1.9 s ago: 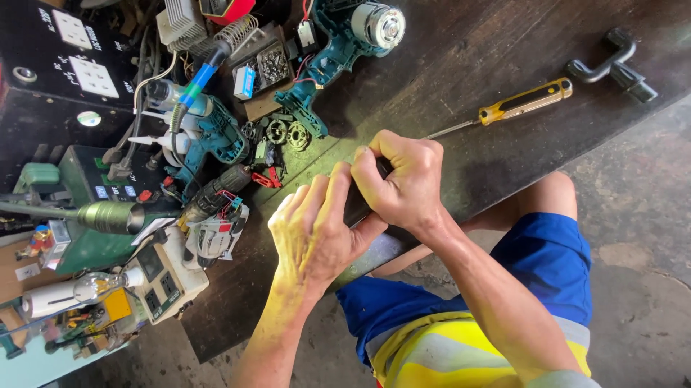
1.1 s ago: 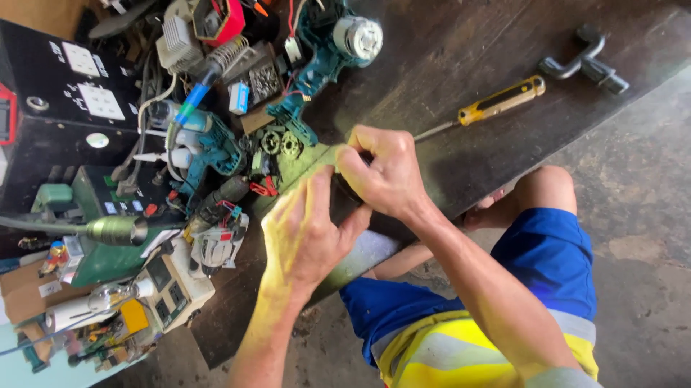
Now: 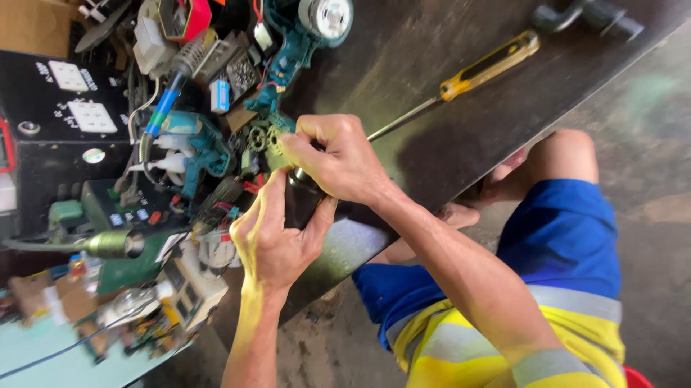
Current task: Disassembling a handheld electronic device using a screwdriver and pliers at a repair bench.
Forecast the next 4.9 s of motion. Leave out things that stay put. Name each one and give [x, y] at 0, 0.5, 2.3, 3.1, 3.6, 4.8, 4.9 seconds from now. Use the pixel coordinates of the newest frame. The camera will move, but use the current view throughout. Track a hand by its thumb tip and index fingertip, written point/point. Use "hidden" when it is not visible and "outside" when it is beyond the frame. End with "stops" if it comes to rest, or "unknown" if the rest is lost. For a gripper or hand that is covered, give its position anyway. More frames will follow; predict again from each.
black tapered nose cap: [314, 149] [325, 176] hidden [320, 169] [324, 179] [319, 191] [318, 190]
right hand: [285, 133]/[323, 156] [375, 48]/[375, 58] outside outside unknown

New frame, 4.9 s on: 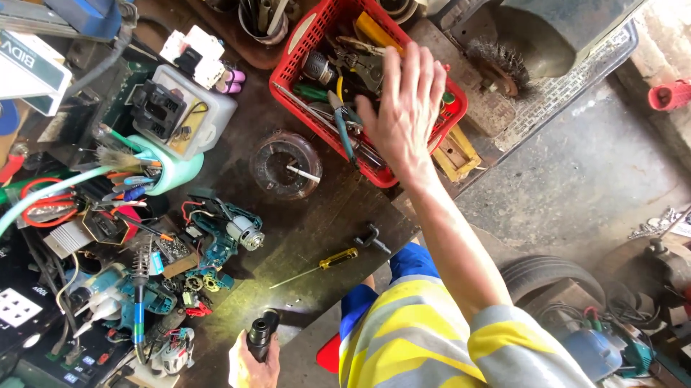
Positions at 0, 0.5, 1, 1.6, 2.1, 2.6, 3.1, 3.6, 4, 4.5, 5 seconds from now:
black handheld device with gold-rimmed handle: [258, 344] [258, 342] [259, 343] [269, 336] [248, 366] outside [262, 370] stops
black tapered nose cap: [260, 328] [258, 326] [258, 327] [273, 323] [236, 349] [233, 369] [254, 349] stops
small folding knife: hidden hidden hidden hidden hidden hidden [280, 360] [266, 363] stops
left hand: [274, 338]/[242, 332] [275, 336]/[241, 330] [275, 339]/[243, 332] [281, 338]/[255, 327] [259, 365]/[247, 355] outside/[250, 362] [263, 364]/[256, 348] stops
right hand: [357, 92]/[393, 48] [358, 133]/[352, 122] [348, 150]/[335, 141] [420, 105]/[409, 121] unknown

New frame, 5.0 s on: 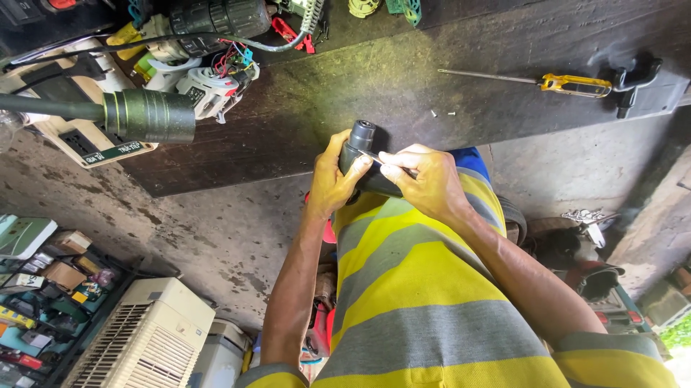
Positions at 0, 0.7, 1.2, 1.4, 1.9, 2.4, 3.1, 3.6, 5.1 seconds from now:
black handheld device with gold-rimmed handle: [355, 165] [356, 176] [349, 192] [340, 187] [345, 191] [348, 187] [335, 184] [344, 175] [344, 160]
black tapered nose cap: [362, 135] [362, 138] [360, 143] [349, 139] [357, 146] [358, 140] [343, 141] [354, 134] [357, 135]
small folding knife: [387, 163] [385, 168] [405, 170] [407, 167] [398, 172] [379, 162] [368, 161] stops
left hand: [367, 159]/[359, 135] [372, 169]/[355, 133] [339, 159]/[374, 142] [328, 157]/[365, 135] [331, 162]/[365, 144] [340, 157]/[366, 141] [323, 156]/[352, 144] [341, 147]/[357, 131] [362, 165]/[347, 133]
right hand: [385, 166]/[382, 156] [390, 164]/[382, 163] [399, 174]/[394, 166] [401, 170]/[397, 162] [390, 176]/[384, 168] [391, 168]/[388, 150] [379, 164]/[381, 154] [379, 162]/[384, 154] [380, 169]/[390, 171]

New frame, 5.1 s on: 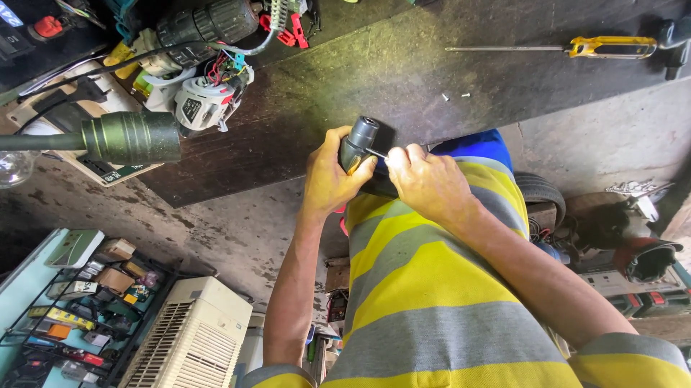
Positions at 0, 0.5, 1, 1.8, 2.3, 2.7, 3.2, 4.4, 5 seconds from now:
black handheld device with gold-rimmed handle: [353, 160] [349, 160] [353, 158] [357, 156] [360, 176] [376, 198] [377, 194] [354, 184] [351, 179]
black tapered nose cap: [365, 131] [360, 133] [362, 131] [365, 130] [374, 155] [379, 161] [385, 168] [360, 155] [358, 151]
small folding knife: [382, 156] [372, 156] [370, 153] [375, 153] [418, 126] [383, 147] [385, 143] [368, 181] [366, 177]
left hand: [372, 163]/[354, 131] [368, 163]/[353, 129] [369, 162]/[353, 129] [377, 160]/[353, 127] [383, 184]/[359, 150] [401, 203]/[375, 184] [397, 199]/[374, 185] [371, 185]/[339, 152] [359, 180]/[337, 149]
right hand: [391, 166]/[402, 167] [383, 164]/[387, 155] [385, 160]/[388, 154] [391, 162]/[395, 157] [394, 136]/[408, 129] [369, 155]/[390, 163] [369, 157]/[389, 159] [373, 195]/[373, 176] [376, 188]/[379, 170]

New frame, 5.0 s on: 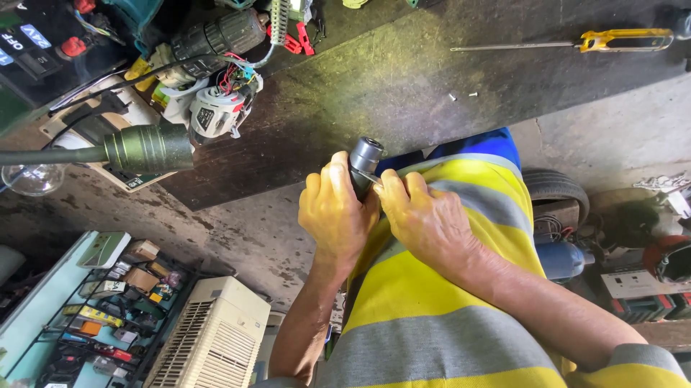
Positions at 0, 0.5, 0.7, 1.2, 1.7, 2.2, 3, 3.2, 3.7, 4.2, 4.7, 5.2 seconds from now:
black handheld device with gold-rimmed handle: [360, 182] [362, 173] [358, 173] [355, 183] [353, 185] [351, 185] [363, 200] [363, 206] [361, 202] [362, 198] [367, 203] [372, 209]
black tapered nose cap: [366, 154] [367, 144] [364, 146] [363, 154] [361, 155] [359, 157] [363, 155] [367, 162] [368, 158] [368, 154] [369, 155] [379, 171]
small folding knife: [375, 180] [377, 169] [375, 172] [373, 178] [371, 179] [370, 179] [386, 176] [384, 182] [383, 180] [383, 177] [378, 179] [426, 130]
left hand: [368, 182]/[345, 153] [366, 168]/[346, 142] [362, 173]/[343, 146] [379, 177]/[344, 147] [376, 189]/[351, 153] [375, 191]/[351, 157] [356, 185]/[382, 154] [355, 192]/[385, 158] [358, 185]/[384, 159] [362, 178]/[385, 157] [360, 179]/[375, 158] [383, 202]/[379, 184]
right hand: [385, 191]/[387, 173] [388, 184]/[396, 181] [388, 187]/[393, 178] [386, 184]/[386, 172] [389, 185]/[380, 167] [386, 186]/[382, 169] [404, 186]/[393, 169] [401, 189]/[390, 173] [394, 190]/[398, 177] [397, 187]/[402, 184] [387, 195]/[400, 183] [397, 141]/[418, 153]

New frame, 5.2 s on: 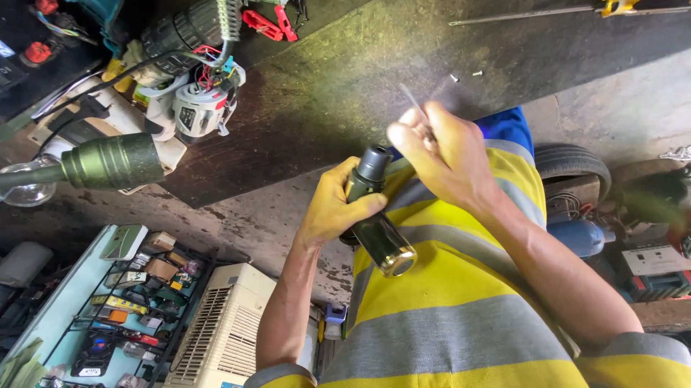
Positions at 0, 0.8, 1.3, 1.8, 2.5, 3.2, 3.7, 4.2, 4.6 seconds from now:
black handheld device with gold-rimmed handle: [367, 205] [370, 217] [353, 219] [354, 212] [356, 206] [353, 192] [356, 184] [344, 156] [347, 140]
black tapered nose cap: [374, 164] [380, 165] [367, 181] [368, 175] [373, 160] [410, 148] [427, 142] outside outside
small folding knife: [421, 119] [386, 145] [403, 166] [397, 158] [394, 138] [443, 117] [461, 109] outside outside
left hand: [379, 198]/[374, 178] [377, 210]/[383, 190] [373, 211]/[379, 207] [375, 211]/[371, 194] [373, 208]/[363, 183] [371, 203]/[366, 165] [378, 193]/[365, 155] [365, 160]/[346, 129] [374, 142]/[353, 111]
right hand: [390, 132]/[414, 144] [355, 179]/[371, 152] [379, 180]/[358, 172] [371, 184]/[352, 164] [358, 173]/[356, 161] [418, 143]/[400, 122] [444, 136]/[419, 117] [498, 13]/outside outside

